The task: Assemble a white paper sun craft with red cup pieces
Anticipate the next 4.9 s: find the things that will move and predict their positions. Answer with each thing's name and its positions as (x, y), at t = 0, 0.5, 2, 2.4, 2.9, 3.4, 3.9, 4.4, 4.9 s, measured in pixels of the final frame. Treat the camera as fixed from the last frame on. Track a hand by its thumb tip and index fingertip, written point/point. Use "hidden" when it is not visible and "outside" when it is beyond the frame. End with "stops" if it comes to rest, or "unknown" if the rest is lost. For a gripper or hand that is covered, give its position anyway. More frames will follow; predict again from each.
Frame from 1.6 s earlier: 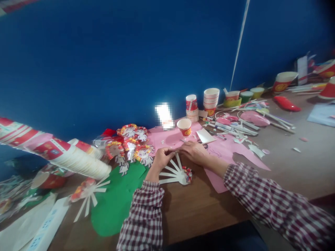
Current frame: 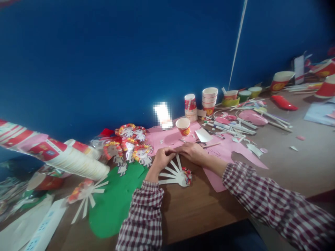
left hand: (176, 154)/(177, 152) (176, 154)/(177, 152) (177, 153)/(176, 157) (176, 151)/(169, 159) (178, 152)/(176, 158) (178, 153)/(178, 155) stops

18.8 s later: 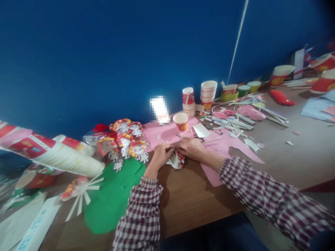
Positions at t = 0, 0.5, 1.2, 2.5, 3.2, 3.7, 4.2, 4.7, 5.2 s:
thin wooden stick: (205, 142) (203, 140) (200, 136) (198, 133) (199, 134) (201, 136) stops

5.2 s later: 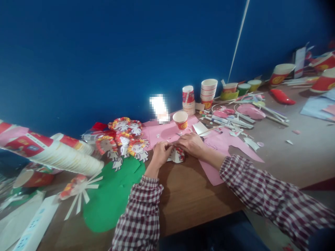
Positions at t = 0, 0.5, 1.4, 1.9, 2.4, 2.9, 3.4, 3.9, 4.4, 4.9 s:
thin wooden stick: (201, 135) (203, 137) (205, 141) (206, 142) (206, 140) (205, 138) (202, 136) (200, 136) (199, 135) (198, 134)

